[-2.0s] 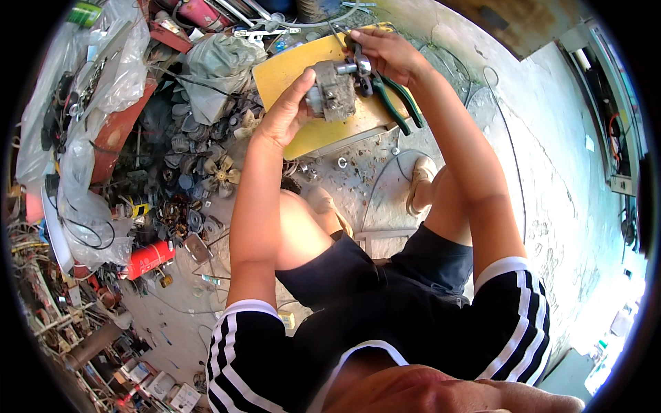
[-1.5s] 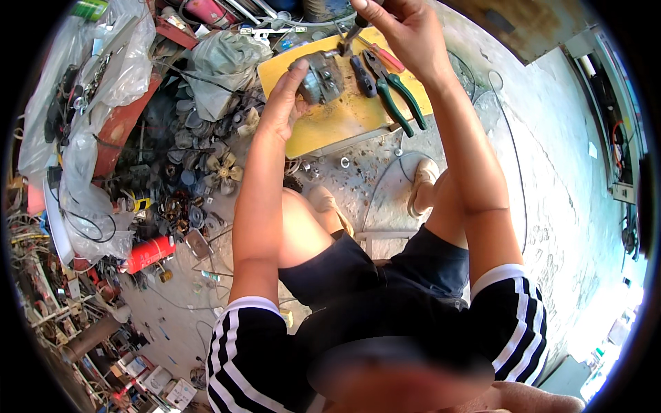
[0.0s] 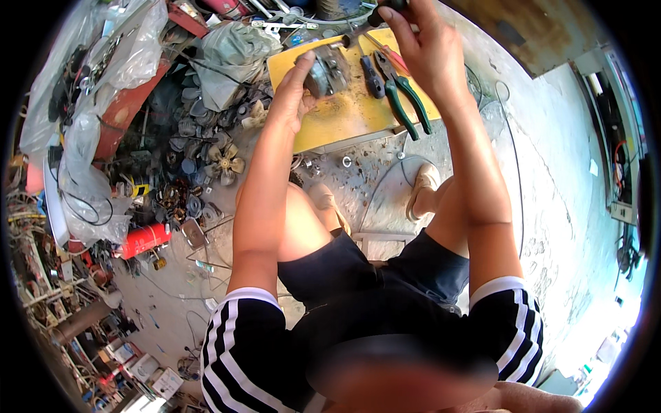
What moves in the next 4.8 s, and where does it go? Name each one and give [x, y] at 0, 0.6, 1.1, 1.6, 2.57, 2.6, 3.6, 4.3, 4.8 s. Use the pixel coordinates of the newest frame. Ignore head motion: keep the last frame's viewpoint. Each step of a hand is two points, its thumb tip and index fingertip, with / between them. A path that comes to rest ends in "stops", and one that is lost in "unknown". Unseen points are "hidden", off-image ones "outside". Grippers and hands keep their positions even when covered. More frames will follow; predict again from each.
grey metal electric motor: [326, 71] [315, 58] [347, 96] [339, 81] hidden hidden [338, 82] stops
ratchet wrench with dark green handle: [370, 21] [357, 50] [391, 52] [387, 59] [365, 121] [369, 120] [385, 88] [384, 63] [384, 64]
red-handled screwdriver: [385, 50] [385, 50] [385, 50] [389, 55] [395, 62] [400, 66] [302, 12] [265, 106] [275, 104]
left hand: [309, 55]/[315, 60] [283, 44]/[314, 43] [343, 93]/[334, 72] [338, 103]/[323, 58] [402, 56]/[395, 47] [408, 60]/[395, 52] [299, 33]/[284, 13] [246, 114]/[248, 101] [256, 111]/[258, 99]
right hand: [384, 12]/outside [375, 54]/[372, 52] [386, 18]/[378, 11] [384, 48]/[383, 29] [374, 130]/[369, 111] [376, 129]/[371, 111] [380, 99]/[382, 76] [386, 49]/[384, 31] [388, 47]/[389, 30]

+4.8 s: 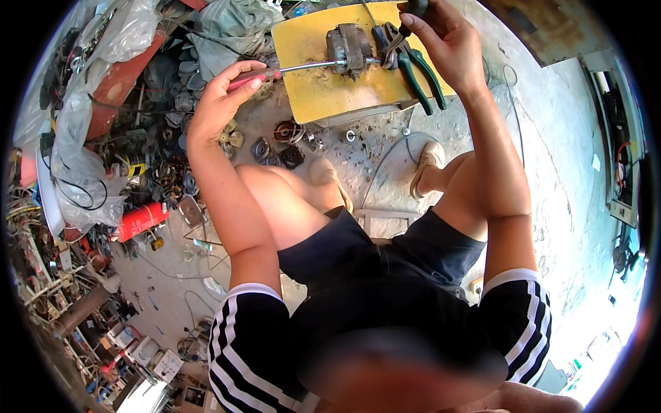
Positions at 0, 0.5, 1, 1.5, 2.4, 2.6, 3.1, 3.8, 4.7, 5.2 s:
ratchet wrench with dark green handle: [401, 34] [404, 36] [407, 45] [394, 96] [392, 96] [393, 95] stops
left hand: [259, 78]/[262, 67] [262, 80]/[263, 71] [270, 80]/[264, 69] [262, 85]/[259, 72] [250, 87]/[252, 89] [253, 84]/[252, 89] [253, 91]/[252, 86] [250, 93]/[250, 86] [249, 92]/[246, 88] [251, 91]/[249, 92]
right hand: [406, 17]/[408, 0] [406, 18]/[410, 0] [430, 23]/[413, 32] [397, 131]/[394, 103] [391, 133]/[390, 100] [391, 132]/[390, 98] [396, 130]/[395, 92] stops

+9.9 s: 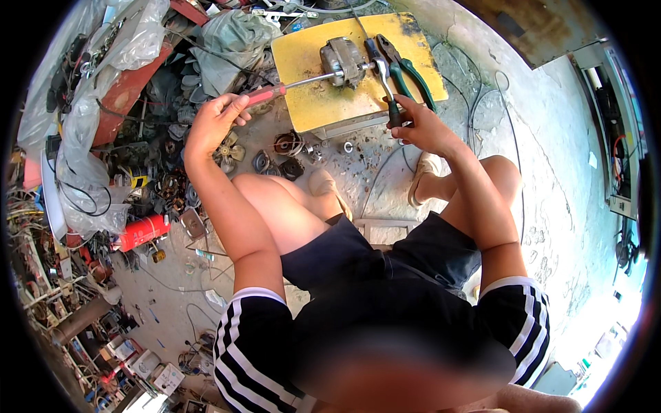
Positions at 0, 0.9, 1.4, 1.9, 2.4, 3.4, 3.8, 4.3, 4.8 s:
ratchet wrench with dark green handle: [390, 98] [389, 99] [386, 103] [377, 107] stops
left hand: [250, 103]/[246, 105] [246, 97]/[244, 101] [248, 100]/[245, 105] [242, 89]/[241, 98] [238, 86]/[240, 91] [236, 85]/[239, 84] [236, 85]/[240, 82] [233, 87]/[235, 82] [239, 93]/[240, 90]
right hand: [394, 132]/[391, 98] [393, 135]/[387, 100] [387, 140]/[382, 107] [373, 145]/[371, 113] stops

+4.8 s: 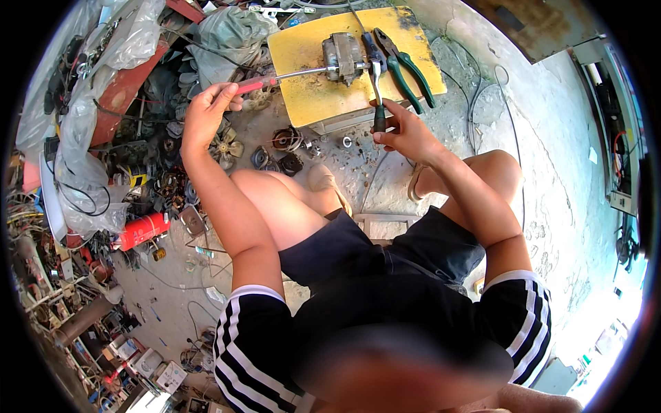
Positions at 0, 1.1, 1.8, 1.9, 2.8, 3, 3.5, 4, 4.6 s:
left hand: [236, 88]/[238, 86] [236, 81]/[240, 84] [237, 89]/[240, 92] [238, 85]/[241, 86] [239, 86]/[240, 87] [234, 81]/[240, 87] [237, 80]/[242, 85] [243, 83]/[247, 87] [257, 91]/[257, 99]

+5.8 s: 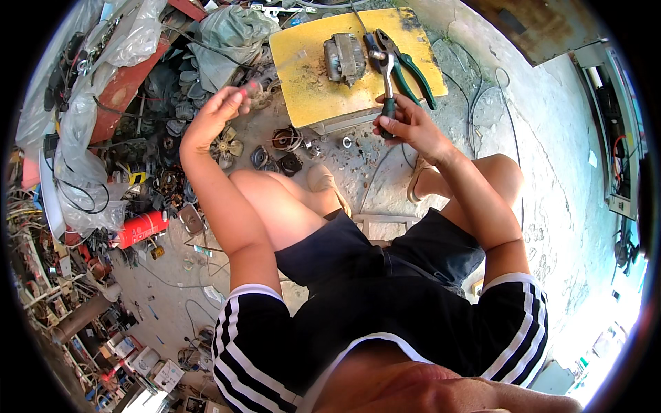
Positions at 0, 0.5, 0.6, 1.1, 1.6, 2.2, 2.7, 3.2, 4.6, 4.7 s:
ratchet wrench with dark green handle: [388, 96] [389, 55] [387, 53] [382, 56] [394, 55] [400, 50] [396, 35] [385, 32] stops
red-handled screwdriver: [258, 82] [296, 44] [314, 49] [334, 51] [281, 48] [306, 12] [332, 1] stops
left hand: [241, 93]/[249, 92] [326, 68]/[311, 72] [335, 74]/[321, 69] [335, 74]/[325, 62] [295, 71]/[283, 63] [321, 31]/[304, 34] [347, 24]/[330, 22] [351, 22]/[335, 22] stops
right hand: [381, 117]/[376, 104] [382, 66]/[375, 59] [380, 64]/[373, 58] [375, 65]/[368, 61] [390, 64]/[381, 59] [403, 61]/[408, 54] [399, 41]/[401, 41] [391, 34]/[389, 38] stops

